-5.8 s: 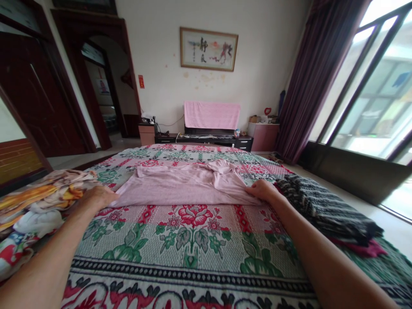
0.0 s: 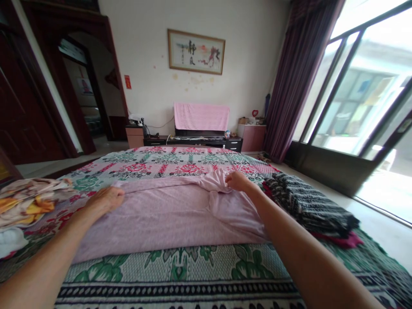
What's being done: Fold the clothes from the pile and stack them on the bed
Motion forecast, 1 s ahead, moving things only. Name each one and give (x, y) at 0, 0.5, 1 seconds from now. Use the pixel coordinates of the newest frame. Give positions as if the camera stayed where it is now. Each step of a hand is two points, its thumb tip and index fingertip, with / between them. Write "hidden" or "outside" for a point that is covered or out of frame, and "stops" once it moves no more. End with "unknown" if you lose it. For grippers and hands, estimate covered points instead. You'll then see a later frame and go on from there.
right hand: (230, 184)/(226, 185) (221, 171)/(221, 174) (228, 168)/(226, 168)

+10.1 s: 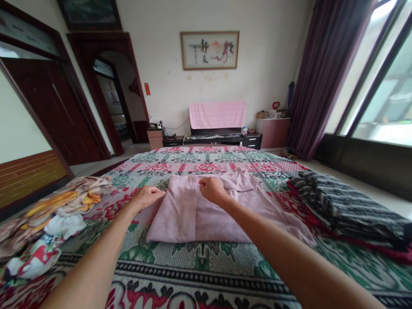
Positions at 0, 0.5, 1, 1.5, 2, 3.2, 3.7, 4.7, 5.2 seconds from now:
left hand: (166, 194)/(164, 198) (166, 200)/(163, 203) (167, 200)/(163, 203) (170, 201)/(163, 203) (169, 202)/(162, 203) (165, 211)/(168, 194) stops
right hand: (203, 186)/(200, 188) (193, 178)/(195, 180) (199, 177)/(198, 175) (196, 218)/(192, 217) (202, 226)/(194, 222) (202, 209)/(198, 209) (198, 205)/(196, 208) (204, 207)/(200, 210) (202, 174)/(202, 178)

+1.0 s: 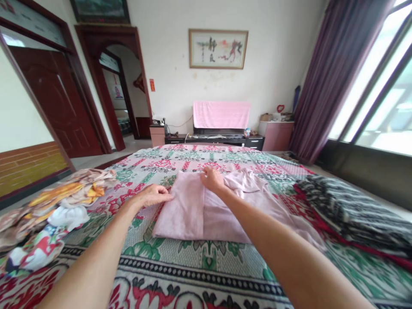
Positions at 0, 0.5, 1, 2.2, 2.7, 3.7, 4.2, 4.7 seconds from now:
left hand: (172, 197)/(167, 200) (174, 198)/(167, 200) (174, 199)/(167, 200) (170, 208)/(172, 191) (170, 209)/(172, 190) (171, 204)/(171, 190) (170, 207)/(172, 191) (173, 206)/(176, 188)
right hand: (204, 175)/(203, 173) (203, 217)/(198, 215) (208, 225)/(200, 221) (208, 208)/(203, 208) (204, 204)/(201, 207) (210, 206)/(205, 209) (207, 173)/(207, 176) (206, 171)/(206, 174)

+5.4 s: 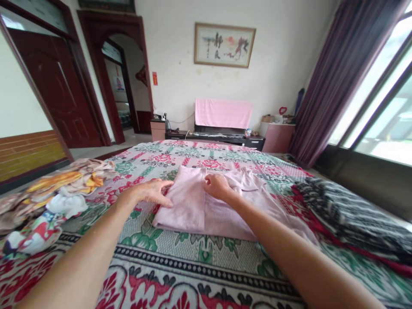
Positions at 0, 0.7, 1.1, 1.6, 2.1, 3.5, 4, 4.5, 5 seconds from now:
light pink shirt: (220, 204) (218, 204) (219, 205) (218, 204) (220, 203) (219, 206) (257, 203) (258, 200) (252, 208)
left hand: (170, 205)/(174, 183) (170, 207)/(175, 182) (170, 206)/(173, 182) (169, 206)/(171, 183) (172, 206)/(170, 194) (177, 205)/(173, 204) (272, 207)/(269, 209) (297, 217)/(294, 220) (247, 202)/(243, 194)
right hand: (207, 184)/(205, 182) (209, 170)/(209, 173) (201, 178)/(203, 173) (240, 183)/(235, 180) (245, 190)/(238, 184) (198, 166)/(198, 167) (249, 170)/(251, 167) (262, 175)/(264, 173) (260, 179)/(262, 177)

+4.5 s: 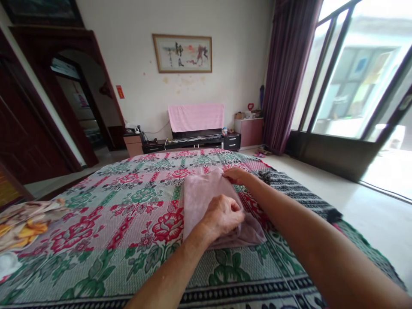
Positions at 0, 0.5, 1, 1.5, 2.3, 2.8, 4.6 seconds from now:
light pink shirt: (218, 204) (218, 211) (218, 210) (215, 210) (210, 210) (196, 228) (200, 208)
left hand: (242, 216)/(242, 218) (203, 211)/(202, 202) (205, 234)/(201, 212) (182, 236)/(195, 219) (190, 229)/(192, 232) (157, 235)/(163, 242) unknown
right hand: (223, 178)/(224, 175) (223, 181)/(223, 180) (223, 179)/(221, 172) (236, 203)/(229, 205) (244, 230)/(236, 226) (234, 242)/(230, 246) (214, 190)/(211, 188)

